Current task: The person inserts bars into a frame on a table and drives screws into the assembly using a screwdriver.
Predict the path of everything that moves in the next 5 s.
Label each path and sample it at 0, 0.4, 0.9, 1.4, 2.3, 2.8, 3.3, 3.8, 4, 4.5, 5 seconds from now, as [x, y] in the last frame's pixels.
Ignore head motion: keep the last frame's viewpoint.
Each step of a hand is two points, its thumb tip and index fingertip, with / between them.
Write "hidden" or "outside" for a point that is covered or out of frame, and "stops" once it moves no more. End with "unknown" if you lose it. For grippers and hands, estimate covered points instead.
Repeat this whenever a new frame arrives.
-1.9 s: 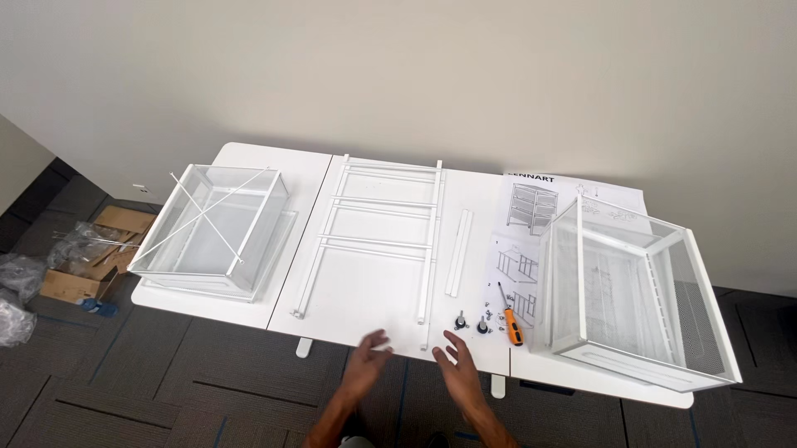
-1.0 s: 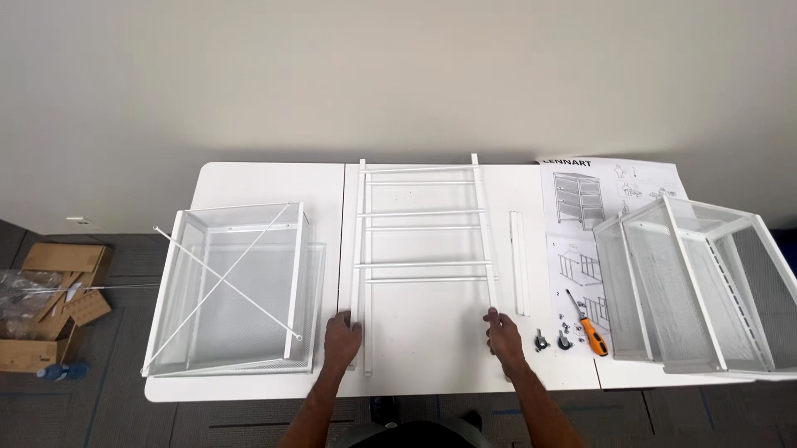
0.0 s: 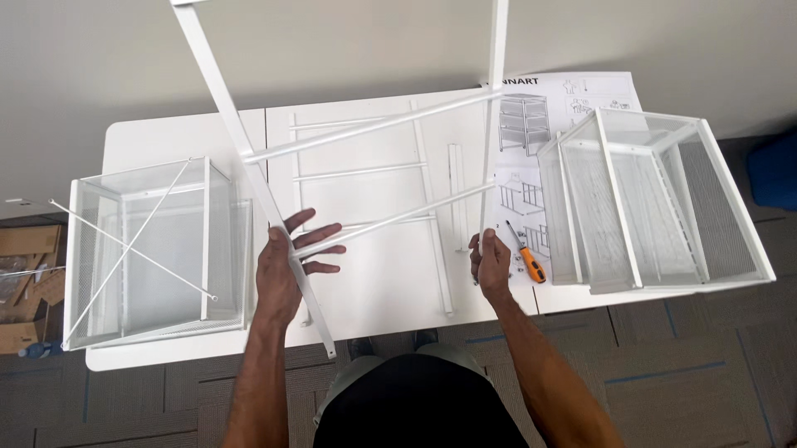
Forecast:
white ladder-like side frame: [380, 156] [357, 177] [261, 159] [178, 147] [187, 144] [214, 161] [248, 150] [257, 152] [258, 152] [265, 151] [259, 146]
white ladder-like side frame: [365, 203] [365, 203] [365, 203] [364, 207] [424, 179] [380, 190] [357, 191] stops
short white bar with label: [453, 193] [453, 193] [453, 193] [453, 193] [453, 193] [453, 193] [453, 193] [449, 190] [450, 191] [451, 212] [377, 309]
left hand: [265, 228]/[311, 214] [273, 268]/[293, 250] [223, 276]/[247, 301] [175, 274]/[201, 304] [210, 260]/[220, 296] [230, 281]/[245, 316] [261, 265]/[280, 296] [269, 262]/[286, 292] [269, 261]/[289, 287] [267, 254]/[282, 284] [270, 242]/[287, 261]
right hand: [494, 230]/[471, 246] [469, 230]/[463, 252] [440, 237]/[439, 232] [429, 238]/[442, 234] [495, 214]/[480, 238] [447, 207]/[438, 229] [418, 218]/[424, 221] [450, 218]/[457, 209] [457, 229]/[453, 217] [460, 229]/[460, 219] [400, 316]/[400, 307]

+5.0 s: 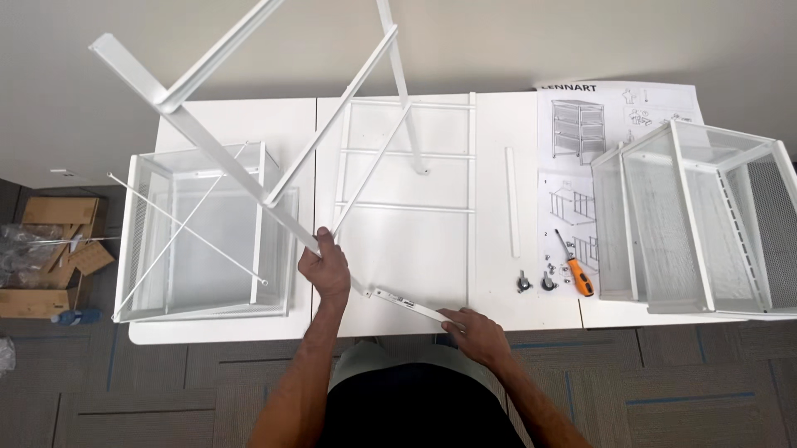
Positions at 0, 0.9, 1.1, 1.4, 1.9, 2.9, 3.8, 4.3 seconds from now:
white ladder-like side frame: [326, 137] [347, 144] [326, 156] [296, 167] [318, 162] [304, 168] [318, 166] [338, 194]
short white bar with label: [421, 310] [416, 312] [414, 305] [418, 294] [425, 292] [434, 293] stops
short plain white bar: [512, 202] [512, 202] [512, 202] [512, 202] [512, 202] [506, 201] [507, 215] [461, 204]
left hand: [321, 234]/[336, 254] [337, 250]/[350, 266] [340, 259]/[352, 278] [349, 270]/[338, 277] [362, 266]/[368, 284] [383, 299]/[352, 282] [346, 256]/[339, 241] [347, 179]/[337, 164]
right hand: [444, 319]/[442, 309] [428, 322]/[423, 310] [431, 313]/[428, 301] [437, 299]/[434, 288] [468, 300]/[461, 283] [513, 238]/[519, 225] [516, 228]/[519, 222] [467, 207]/[465, 198]

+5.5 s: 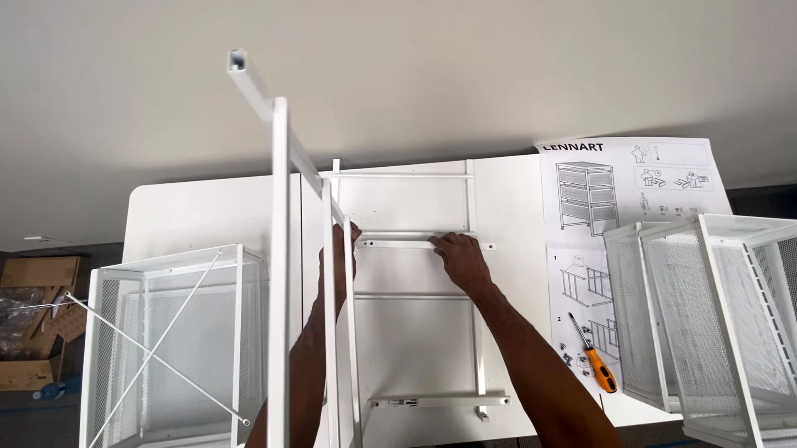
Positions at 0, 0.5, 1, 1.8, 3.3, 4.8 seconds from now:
white ladder-like side frame: [327, 292] [319, 289] [305, 287] [345, 337] [335, 344] [335, 344]
short white bar with label: [440, 401] [440, 401] [440, 401] [442, 407] [476, 437] [476, 437]
orange-handled screwdriver: [595, 360] [595, 360] [595, 360] [595, 360] [590, 354] [581, 427]
left hand: [353, 232]/[357, 233] [355, 237]/[359, 235] [352, 237]/[356, 236] [346, 338]/[346, 315] [504, 430]/[501, 421] [537, 387]/[534, 383]
right hand: [437, 250]/[430, 241] [436, 244]/[429, 236] [435, 244]/[431, 238] [439, 419]/[437, 397] [596, 374]/[597, 357] [589, 445]/[582, 418]

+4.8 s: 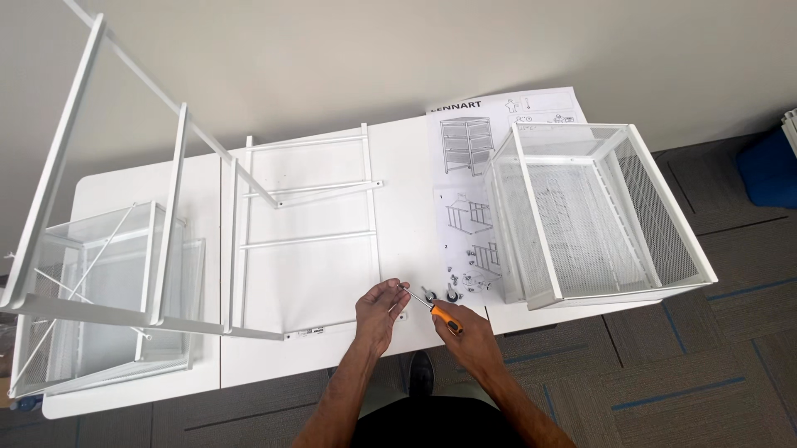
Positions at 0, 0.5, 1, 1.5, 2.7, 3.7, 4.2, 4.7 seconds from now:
white ladder-like side frame: [168, 218] [168, 218] [168, 218] [168, 218] [210, 224] [214, 226] stops
short white bar with label: [339, 325] [339, 325] [339, 325] [339, 325] [324, 329] stops
orange-handled screwdriver: [438, 314] [436, 313] [433, 308] [403, 304] [287, 331] [282, 329] [268, 328] [269, 325]
small metal screw: [405, 289] [401, 287] [405, 284] [360, 286] hidden hidden hidden hidden
left hand: [396, 283]/[399, 283] [392, 281]/[395, 282] [401, 278]/[406, 280] [322, 357]/[325, 367] [291, 339]/[288, 330] stops
right hand: [436, 321]/[434, 302] [433, 320]/[430, 302] [433, 311]/[426, 302] [407, 313]/[404, 302] [291, 334]/[292, 328] [280, 336]/[285, 333] [262, 334]/[278, 326] [273, 326]/[274, 316]

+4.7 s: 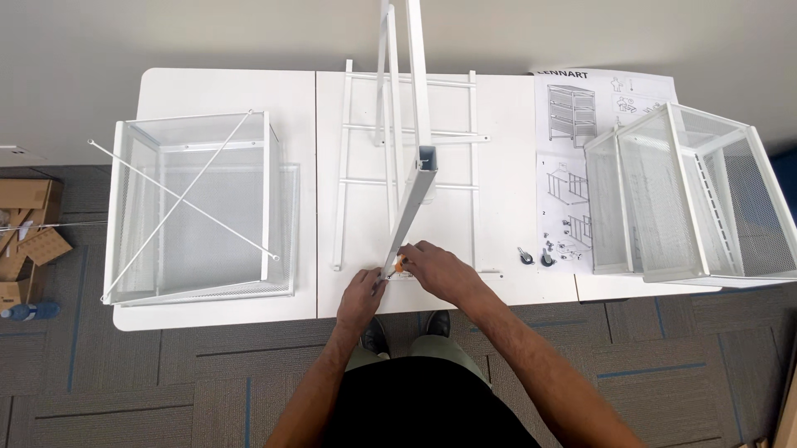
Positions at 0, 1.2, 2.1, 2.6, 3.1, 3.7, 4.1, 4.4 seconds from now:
right hand: [408, 265]/[402, 256] [403, 272]/[413, 270] [403, 267]/[408, 261] [406, 273]/[417, 270] [400, 276]/[405, 266] [402, 272]/[404, 264] [405, 274]/[420, 272] [403, 270]/[403, 265]

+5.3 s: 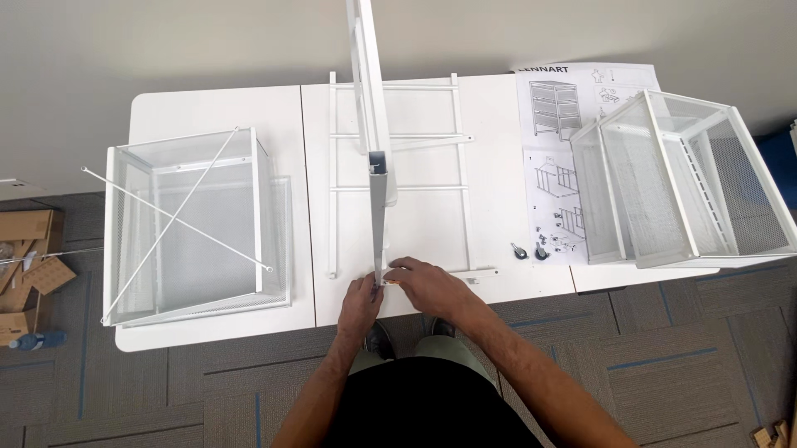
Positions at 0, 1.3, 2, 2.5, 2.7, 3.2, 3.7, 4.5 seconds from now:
right hand: [396, 286]/[392, 280] [399, 283]/[394, 278] [399, 286]/[391, 276] [396, 276]/[401, 267] [401, 278]/[392, 268] [396, 276]/[397, 268] stops

